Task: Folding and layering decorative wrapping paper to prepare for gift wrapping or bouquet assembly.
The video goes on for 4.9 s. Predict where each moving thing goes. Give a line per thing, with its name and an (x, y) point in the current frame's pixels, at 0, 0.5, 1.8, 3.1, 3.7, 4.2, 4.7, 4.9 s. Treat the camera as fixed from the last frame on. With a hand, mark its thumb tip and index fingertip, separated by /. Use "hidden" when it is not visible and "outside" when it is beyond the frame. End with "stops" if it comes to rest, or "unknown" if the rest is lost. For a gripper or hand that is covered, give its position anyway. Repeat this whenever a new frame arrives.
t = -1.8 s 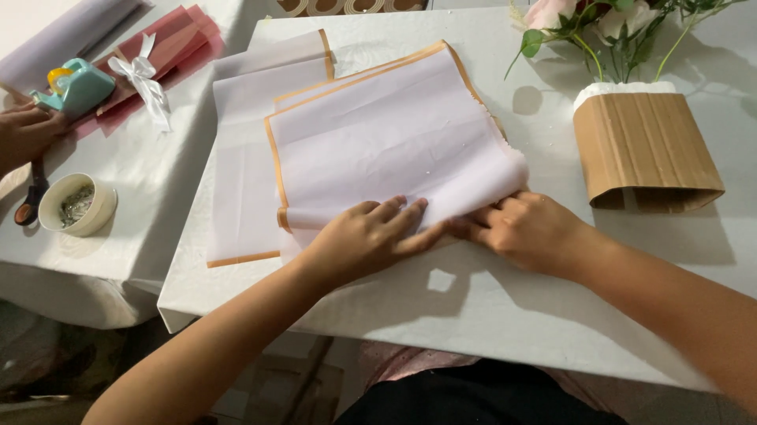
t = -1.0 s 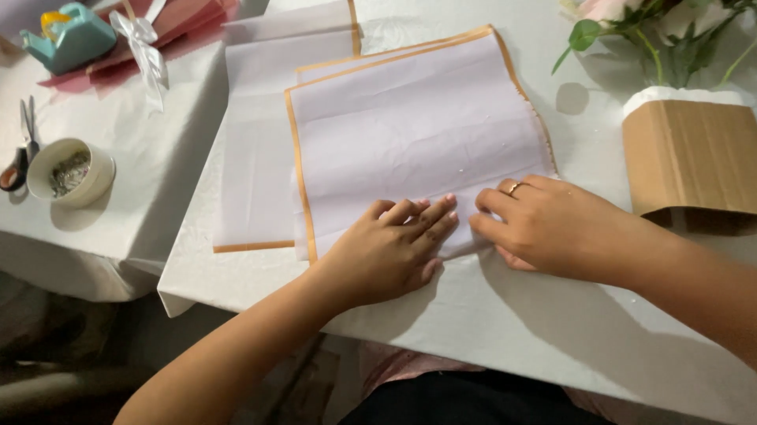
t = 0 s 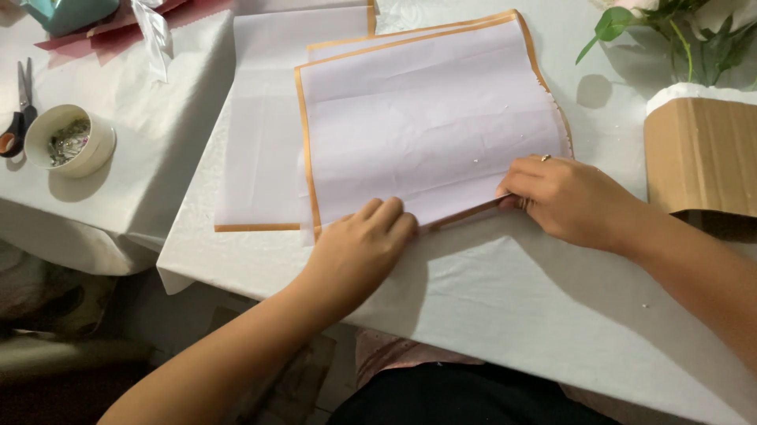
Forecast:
stack of lilac gold-edged wrapping sheets: (428, 128) (433, 125) (472, 153) (505, 152) (533, 146) (521, 156) stops
left hand: (392, 234)/(397, 234) (370, 201)/(343, 207) (482, 233)/(485, 199) (477, 216)/(488, 209) (523, 198)/(508, 187) (479, 198)/(483, 182) (497, 202)/(483, 178) (499, 192)/(475, 166)
right hand: (532, 196)/(506, 201) (515, 187)/(510, 190) (518, 238)/(518, 213) (519, 215)/(526, 209) (535, 195)/(557, 192) (546, 202)/(566, 216) (546, 201)/(561, 195) (533, 206)/(566, 161)

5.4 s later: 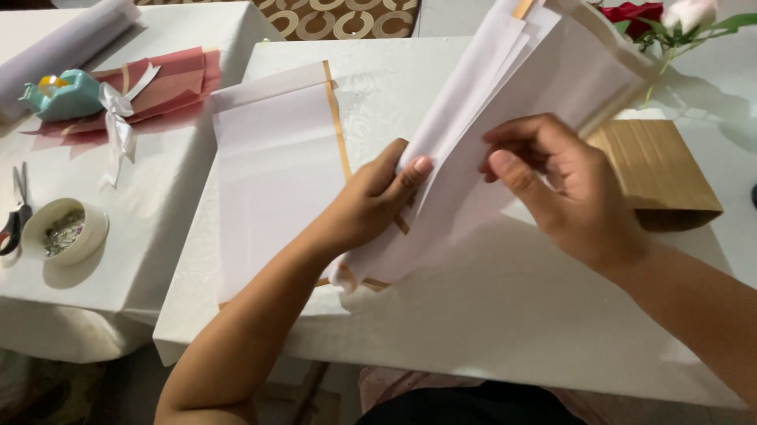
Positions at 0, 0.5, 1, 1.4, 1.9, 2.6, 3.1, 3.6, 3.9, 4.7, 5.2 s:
stack of lilac gold-edged wrapping sheets: (485, 124) (483, 132) (494, 136) (480, 160) (470, 181) (520, 274) (525, 286) (510, 276) (523, 279) (568, 286) (571, 292)
left hand: (423, 159)/(405, 184) (407, 151)/(451, 158) (409, 155)/(447, 164) (444, 174)/(428, 193) (435, 182)/(416, 190) (520, 254)/(489, 227) (515, 261)/(481, 241) (510, 271)/(485, 248) (531, 286)/(493, 263) (572, 291)/(530, 270) (558, 310)/(519, 278)
right hand: (497, 166)/(490, 139) (429, 161)/(450, 138) (420, 192)/(436, 142) (484, 111)/(497, 95) (483, 118)/(507, 65) (533, 262)/(589, 238) (546, 267)/(584, 241) (557, 258)/(587, 250) (558, 278)/(574, 261) (581, 305)/(616, 315) (594, 318)/(628, 307)

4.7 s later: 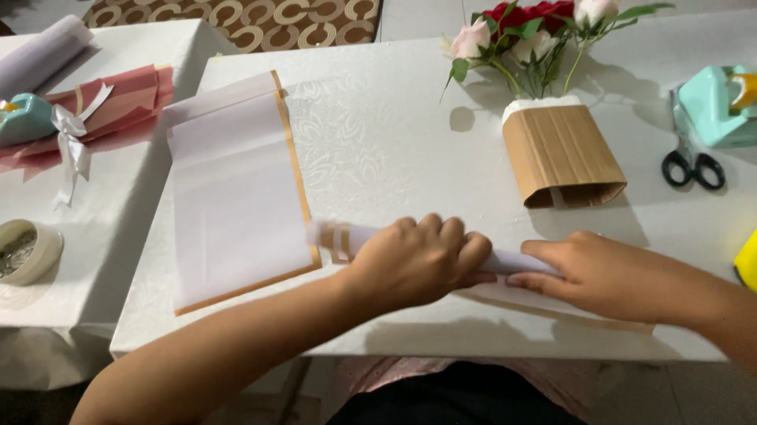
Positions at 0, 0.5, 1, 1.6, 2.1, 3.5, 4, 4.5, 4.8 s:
stack of lilac gold-edged wrapping sheets: (497, 262) (504, 268) (505, 254) (512, 254) (422, 266) (553, 141) (399, 181) (393, 174) (408, 184)
left hand: (492, 264)/(456, 248) (489, 285)/(454, 259) (481, 266)/(446, 257) (478, 278)/(441, 283) (514, 247)/(507, 263) (280, 146)/(255, 156) (384, 153)/(394, 156) (332, 155)/(403, 164) (341, 154)/(392, 148)
right hand: (515, 280)/(547, 287) (529, 292)/(557, 278) (553, 249)/(584, 255) (590, 228)/(594, 241) (552, 287)/(555, 278) (640, 215)/(639, 198) (435, 193)/(430, 185) (434, 179)/(414, 164) (422, 190)/(441, 142)

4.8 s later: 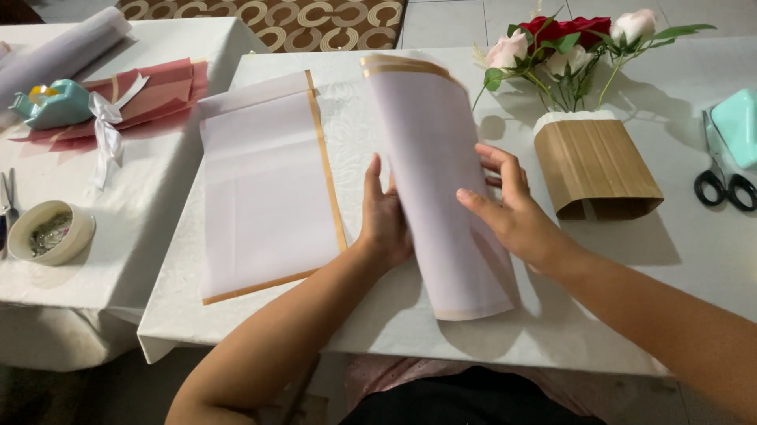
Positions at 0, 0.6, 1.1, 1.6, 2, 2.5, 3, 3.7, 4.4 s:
stack of lilac gold-edged wrapping sheets: (440, 189) (447, 162) (303, 155) (300, 155) (302, 154) (300, 152) (300, 152) (300, 152) (286, 156)
left hand: (381, 155)/(428, 152) (401, 162)/(387, 148) (228, 147)/(194, 131) (207, 184)/(179, 143) (228, 195)/(227, 172) (410, 265)/(395, 231) (413, 266)/(400, 233) (413, 267)/(398, 230) (379, 209)/(383, 192)
right hand: (462, 195)/(481, 148) (491, 171)/(478, 151) (378, 141)/(405, 94) (395, 224)/(376, 201) (405, 226)/(393, 208) (400, 212)/(405, 213) (397, 208)/(402, 202) (396, 203)/(402, 199) (344, 101)/(337, 101)

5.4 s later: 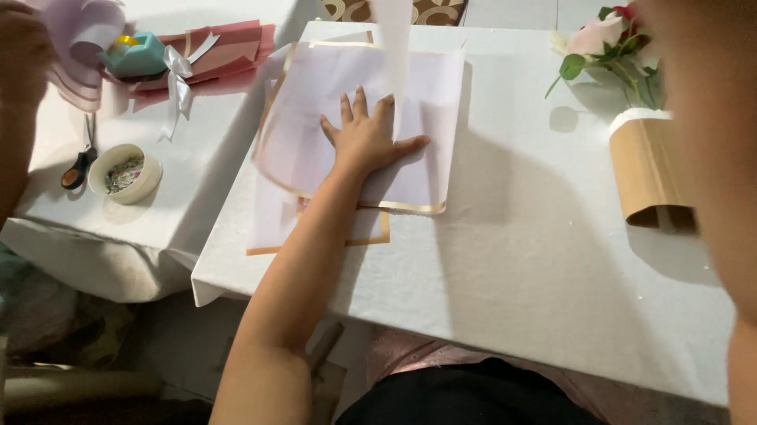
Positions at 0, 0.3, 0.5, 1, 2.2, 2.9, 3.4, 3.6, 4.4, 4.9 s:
stack of lilac gold-edged wrapping sheets: (361, 128) (349, 131) (329, 117) (371, 120) (358, 121) (335, 107) stops
single lilac gold-edged wrapping sheet: (455, 137) (497, 146) (532, 153) (599, 174) (599, 174) (539, 144) (525, 173) (550, 182) (533, 160) (553, 168)
long folded lilac gold-edged wrapping sheet: (274, 222) (274, 222) (274, 222) (274, 222) (274, 222) (279, 193) (272, 199) stops
rose bouquet in cardboard base: (645, 124) (645, 124) (645, 124) (645, 124) outside (690, 119) stops
left hand: (424, 141)/(383, 105) (426, 140)/(389, 102) (423, 122)/(412, 117) (472, 146)/(434, 114) (374, 142)/(361, 122) (332, 116)/(322, 103) (460, 279)/(475, 240) (518, 306)/(535, 259) (521, 295)/(523, 258) (503, 283)/(494, 245)

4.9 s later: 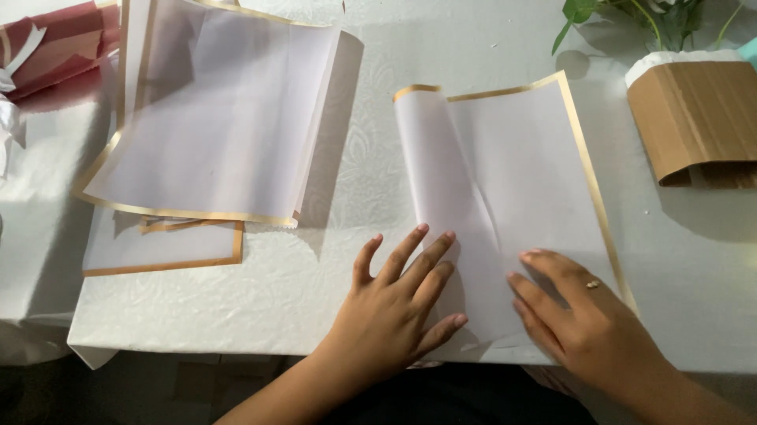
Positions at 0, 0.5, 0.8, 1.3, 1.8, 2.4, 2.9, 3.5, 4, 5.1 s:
single lilac gold-edged wrapping sheet: (509, 207) (502, 208) (496, 210) (463, 215) (439, 199) (453, 204) (459, 205) (462, 206) stops
left hand: (464, 317)/(448, 266) (468, 336)/(460, 277) (464, 336)/(456, 276) (464, 315)/(452, 277) (452, 304)/(457, 280) (445, 319)/(461, 273) (448, 321)/(462, 274) (449, 322)/(462, 275) (448, 320)/(461, 274) (450, 323)/(471, 286)
right hand: (518, 299)/(514, 277) (505, 324)/(479, 285) (510, 320)/(490, 280) (555, 306)/(558, 287) (481, 313)/(492, 298) (524, 332)/(491, 295) (522, 342)/(489, 304) (512, 344)/(487, 304) (504, 344)/(482, 301) (505, 340)/(490, 308)

